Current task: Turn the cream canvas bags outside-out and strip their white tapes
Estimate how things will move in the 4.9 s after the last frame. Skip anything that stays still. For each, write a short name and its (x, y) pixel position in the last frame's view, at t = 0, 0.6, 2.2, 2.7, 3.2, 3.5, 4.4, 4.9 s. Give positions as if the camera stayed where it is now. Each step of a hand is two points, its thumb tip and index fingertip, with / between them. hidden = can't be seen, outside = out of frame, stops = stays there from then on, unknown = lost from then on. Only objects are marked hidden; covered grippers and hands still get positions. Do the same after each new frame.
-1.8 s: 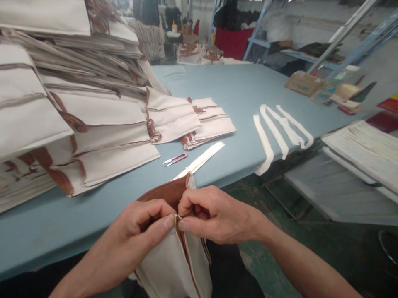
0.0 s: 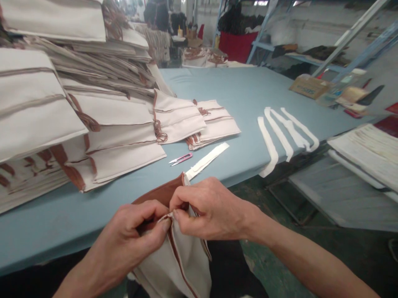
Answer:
cream canvas bag with brown trim: (172, 247) (169, 255) (189, 245) (189, 254) (179, 259) (181, 267) (182, 244) (161, 243)
right hand: (179, 212)/(176, 217) (171, 219)/(178, 218) (174, 233)/(183, 232) (173, 252)/(195, 250) (178, 239)/(180, 254) (176, 242)/(182, 254) (206, 211)/(209, 212) (194, 201)/(200, 208)

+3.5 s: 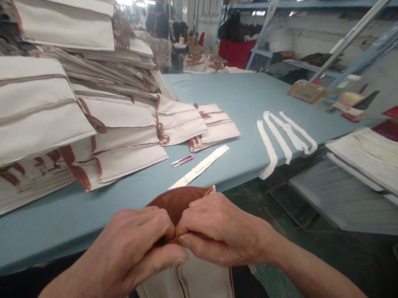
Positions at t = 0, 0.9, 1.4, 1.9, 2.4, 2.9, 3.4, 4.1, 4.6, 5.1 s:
cream canvas bag with brown trim: (185, 258) (185, 239) (165, 238) (178, 229) (190, 232) (189, 234) (188, 239) (186, 242) (190, 244) (185, 241)
right hand: (180, 236)/(185, 247) (207, 209)/(210, 209) (196, 199)/(202, 206) (188, 205)/(202, 203) (186, 209)/(196, 205) (181, 211)/(192, 206) (180, 222)/(192, 212) (186, 213)/(193, 214) (188, 206)/(192, 214) (184, 210)/(192, 217)

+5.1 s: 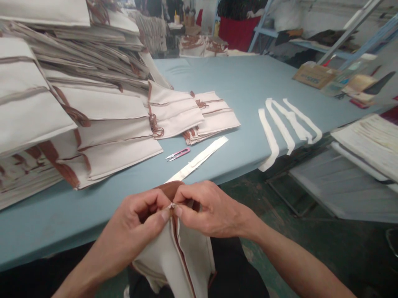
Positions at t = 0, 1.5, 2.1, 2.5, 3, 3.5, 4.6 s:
cream canvas bag with brown trim: (175, 245) (170, 248) (174, 246) (179, 239) (187, 241) (187, 244) (183, 233)
left hand: (174, 208)/(165, 226) (166, 209)/(153, 226) (170, 211)/(154, 234) (162, 209)/(146, 234) (177, 193)/(161, 218) (177, 191)/(167, 213) (177, 195)/(168, 223)
right hand: (175, 211)/(184, 218) (173, 213)/(174, 223) (166, 205)/(174, 212) (182, 185)/(185, 201) (169, 207)/(187, 203) (174, 203)/(179, 204) (168, 228)/(192, 208)

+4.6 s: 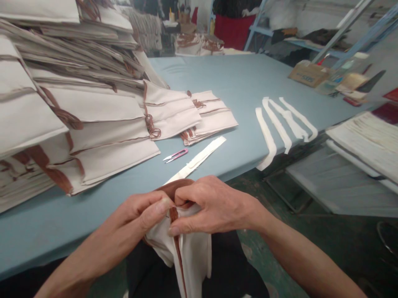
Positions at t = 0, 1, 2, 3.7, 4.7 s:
cream canvas bag with brown trim: (182, 240) (177, 235) (181, 233) (187, 227) (178, 240)
left hand: (175, 201)/(166, 229) (190, 201)/(174, 212) (164, 203)/(163, 216) (165, 220)/(178, 201) (165, 177)/(156, 212)
right hand: (166, 235)/(191, 213) (180, 215)/(196, 209) (172, 210)/(176, 211) (178, 204)/(200, 211) (168, 210)/(189, 221)

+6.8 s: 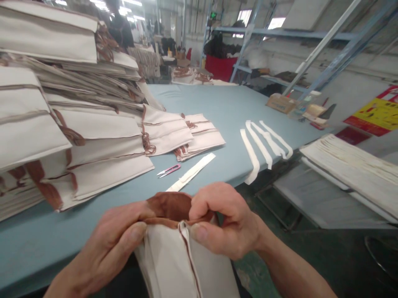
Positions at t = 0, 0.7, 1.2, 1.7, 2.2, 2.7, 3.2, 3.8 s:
cream canvas bag with brown trim: (183, 252) (186, 252) (186, 252) (181, 254) (177, 255) (173, 255) (172, 255) (169, 257)
left hand: (148, 221)/(157, 240) (185, 217)/(173, 235) (185, 218)/(176, 234) (178, 224)/(168, 242) (170, 223)/(154, 248) (166, 220)/(152, 245) (168, 221)/(155, 245) (160, 223)/(149, 244)
right hand: (188, 231)/(206, 236) (181, 220)/(190, 218) (184, 219)/(192, 217) (176, 237)/(192, 229) (177, 225)/(187, 231) (176, 219)/(173, 226) (179, 218)/(176, 225) (169, 229)/(173, 227)

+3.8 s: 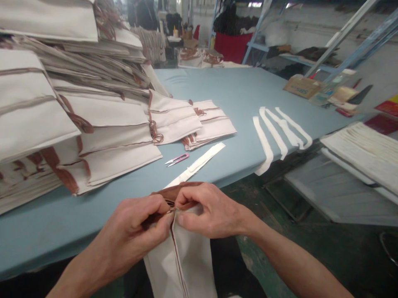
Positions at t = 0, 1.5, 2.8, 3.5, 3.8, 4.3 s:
left hand: (169, 212)/(159, 232) (171, 214)/(159, 233) (173, 213)/(159, 235) (176, 212)/(160, 236) (177, 217)/(157, 233) (170, 210)/(162, 228)
right hand: (178, 219)/(182, 217) (188, 205)/(182, 214) (179, 214)/(181, 217) (175, 211)/(183, 220) (179, 204)/(192, 216) (176, 212)/(178, 206)

